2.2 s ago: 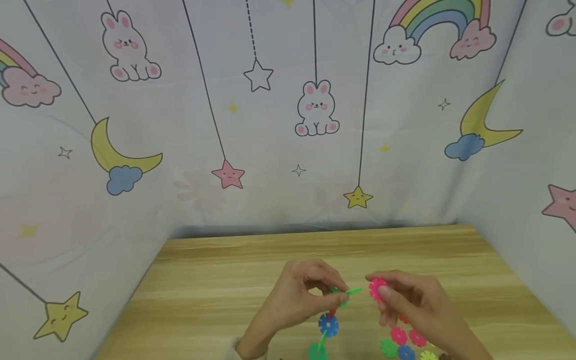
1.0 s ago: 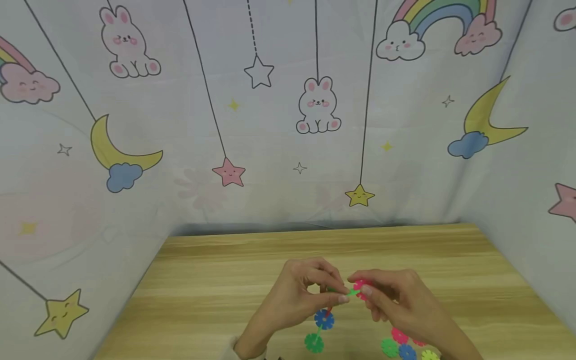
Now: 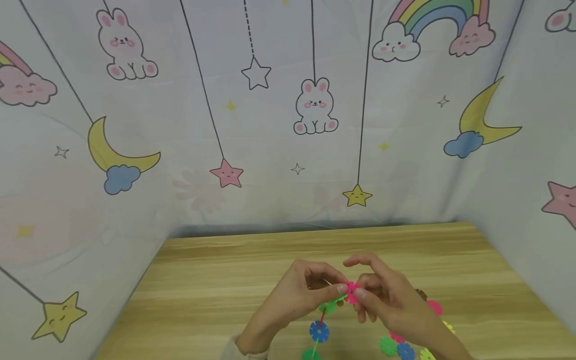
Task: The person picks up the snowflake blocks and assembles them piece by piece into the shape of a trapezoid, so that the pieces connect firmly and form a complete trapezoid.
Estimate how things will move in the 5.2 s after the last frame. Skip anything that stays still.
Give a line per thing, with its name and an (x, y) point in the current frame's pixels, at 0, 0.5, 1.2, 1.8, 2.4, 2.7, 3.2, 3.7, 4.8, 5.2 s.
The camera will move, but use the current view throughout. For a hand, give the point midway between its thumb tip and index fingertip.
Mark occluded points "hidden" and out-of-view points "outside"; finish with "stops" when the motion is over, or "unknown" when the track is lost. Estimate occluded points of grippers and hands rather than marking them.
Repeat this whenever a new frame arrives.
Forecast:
chain of multicolored snowflake blocks: (323, 317) (318, 314) (316, 312) (312, 306) (312, 308) (312, 311) (311, 311) (303, 322) stops
pink snowflake block: (352, 292) (353, 294) (348, 288) (343, 283) (342, 282) (342, 285) (341, 285) (340, 282) (335, 285) (336, 284)
green snowflake block: (388, 345) (388, 345) (385, 339) (361, 280) (356, 278) (355, 281) (352, 280) (352, 281) (352, 287) (352, 287)
left hand: (341, 284) (342, 286) (337, 280) (334, 276) (333, 274) (334, 278) (333, 279) (345, 283) stops
right hand: (343, 275) (370, 297) (370, 335) (354, 278) (350, 278) (349, 278) (347, 277) (352, 282) unknown

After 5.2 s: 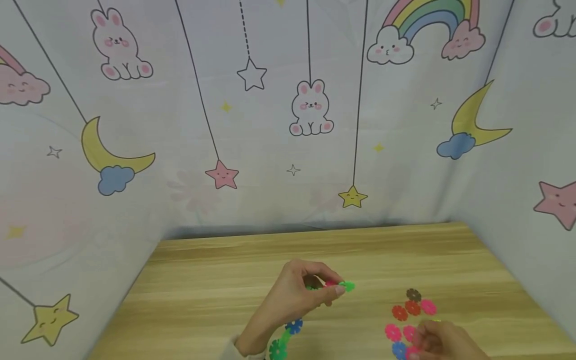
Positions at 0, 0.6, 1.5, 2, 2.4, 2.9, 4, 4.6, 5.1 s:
chain of multicolored snowflake blocks: (295, 324) (295, 324) (296, 313) (291, 313) (301, 298) (307, 307) (299, 309) stops
pink snowflake block: (331, 284) (331, 285) hidden hidden (323, 276) (325, 291) (319, 294) stops
green snowflake block: (347, 286) (349, 288) (336, 267) (333, 269) (336, 269) (334, 281) (329, 284) stops
pink snowflake block: (413, 352) (367, 287) (350, 264) (345, 267) (346, 265) (344, 272) (339, 276) (338, 274) (337, 272)
brown snowflake block: (413, 295) hidden hidden hidden hidden hidden (413, 293) (382, 278) (357, 269)
left hand: (338, 286) (339, 287) (328, 270) (326, 270) (322, 258) (329, 271) (329, 274) (328, 271) (327, 265)
right hand: (401, 339) (361, 281) (342, 261) (338, 263) (342, 261) (341, 269) (400, 285) (371, 277) (352, 267)

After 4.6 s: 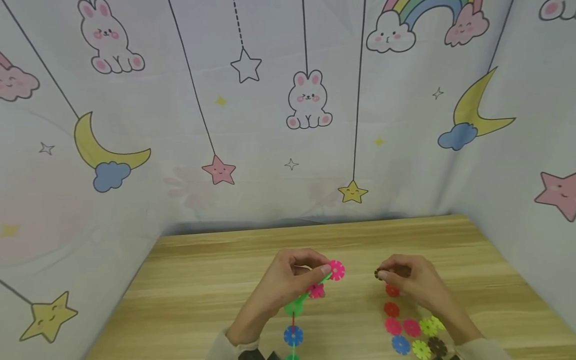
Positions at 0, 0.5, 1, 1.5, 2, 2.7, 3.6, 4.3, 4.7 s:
chain of multicolored snowflake blocks: (295, 307) (294, 309) (294, 308) (295, 312) (311, 324) (310, 324) (310, 325) (308, 323) (304, 323)
pink snowflake block: (316, 290) (316, 290) (315, 288) (316, 291) (313, 310) (314, 310) (314, 311) (311, 310) (310, 313)
green snowflake block: (326, 279) (325, 277) (324, 274) (323, 277) (318, 297) (318, 297) (319, 297) (317, 296) (317, 302)
pink snowflake block: (336, 270) (335, 268) (333, 266) (333, 269) (324, 284) (324, 284) (324, 284) (323, 284) (325, 291)
brown snowflake block: (381, 273) (355, 265) (347, 266) (345, 268) (337, 277) (337, 277) (338, 278) (337, 278) (339, 290)
red snowflake block: (392, 289) (392, 289) hidden hidden hidden (392, 292) (371, 269) (352, 277) (354, 290)
right hand: (370, 272) (350, 263) (342, 268) (338, 274) (348, 267) (383, 287) (363, 271) (348, 278) (347, 289)

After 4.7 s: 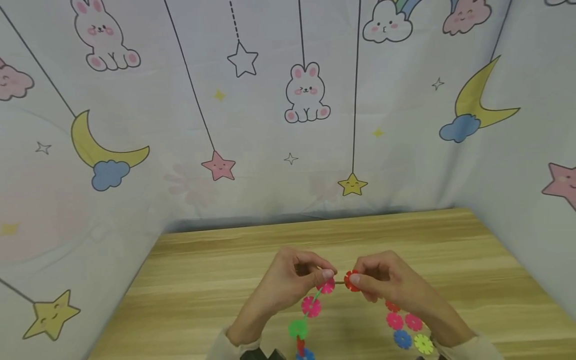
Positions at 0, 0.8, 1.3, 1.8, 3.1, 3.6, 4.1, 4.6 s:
chain of multicolored snowflake blocks: (305, 316) (285, 307) (291, 310) (294, 312) (300, 316) (303, 320) stops
pink snowflake block: (311, 306) (297, 287) (303, 290) (306, 291) (300, 314) (303, 320) stops
green snowflake block: (318, 295) hidden hidden hidden hidden (306, 307) stops
pink snowflake block: (326, 284) (312, 265) (317, 268) (317, 268) (308, 291) stops
brown snowflake block: (339, 283) (325, 264) (329, 266) (329, 268) hidden hidden hidden hidden
red snowflake block: (353, 281) (347, 266) (342, 266) (341, 269) (331, 277) stops
red snowflake block: (392, 305) (392, 305) (392, 305) (392, 305) (392, 305) (392, 305) (393, 301) (371, 288)
left hand: (328, 271) (314, 247) (318, 248) (320, 249) (325, 271) stops
right hand: (348, 282) (339, 263) (333, 262) (333, 266) (330, 279) (378, 270) (378, 294) (359, 283)

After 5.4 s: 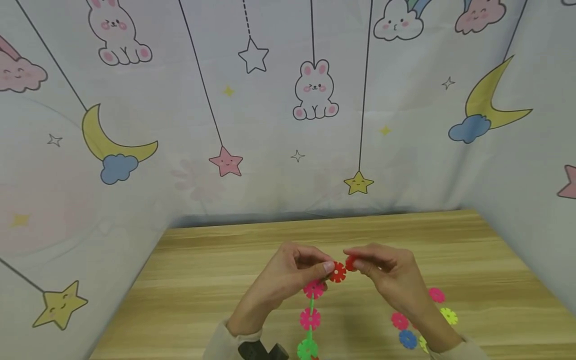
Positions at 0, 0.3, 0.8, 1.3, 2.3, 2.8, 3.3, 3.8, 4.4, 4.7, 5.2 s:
chain of multicolored snowflake blocks: (310, 318) (309, 320) (306, 321) (311, 319) (308, 316) (309, 315) (310, 316) (311, 314) (307, 310) (312, 310) (305, 307)
pink snowflake block: (437, 295) (437, 295) (437, 295) (437, 295) (438, 294) (438, 294) (433, 290) (403, 287) (370, 260) (362, 260) (357, 262)
right hand: (343, 256) (343, 260) (345, 270) (344, 262) (379, 250) (421, 278) (415, 285) (386, 280) (359, 255) (352, 254) (345, 256)

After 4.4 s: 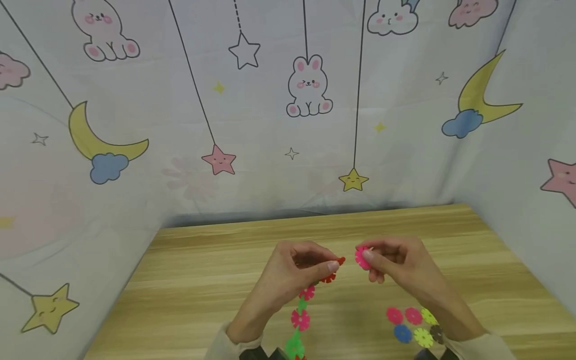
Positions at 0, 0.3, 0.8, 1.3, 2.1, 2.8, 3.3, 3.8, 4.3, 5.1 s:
pink snowflake block: (301, 319) (306, 318) (299, 314) (294, 316) (298, 333) (294, 332) (295, 339) stops
green snowflake block: (302, 305) (307, 306) (300, 303) (297, 305) (297, 322) (293, 320) (296, 326) stops
pink snowflake block: (307, 292) (309, 293) (308, 292) (305, 295) (298, 306) (294, 305) (297, 310) stops
red snowflake block: (328, 276) (330, 277) (328, 279) (325, 281) (318, 289) (313, 288) (318, 289) stops
red snowflake block: (340, 261) (341, 261) (341, 265) (336, 267) (329, 273) (322, 277) (326, 281) stops
pink snowflake block: (364, 257) (356, 258) (352, 260) (347, 264) (338, 269) (333, 269) (340, 269) (336, 268) (337, 268) (341, 270)
pink snowflake block: (394, 315) (394, 315) (394, 315) (394, 315) (394, 315) (394, 315) (394, 315) (393, 313) (385, 299) (375, 283)
right hand: (354, 253) (346, 252) (340, 254) (335, 255) (332, 253) (360, 252) (389, 279) (379, 300) (373, 288) (365, 279)

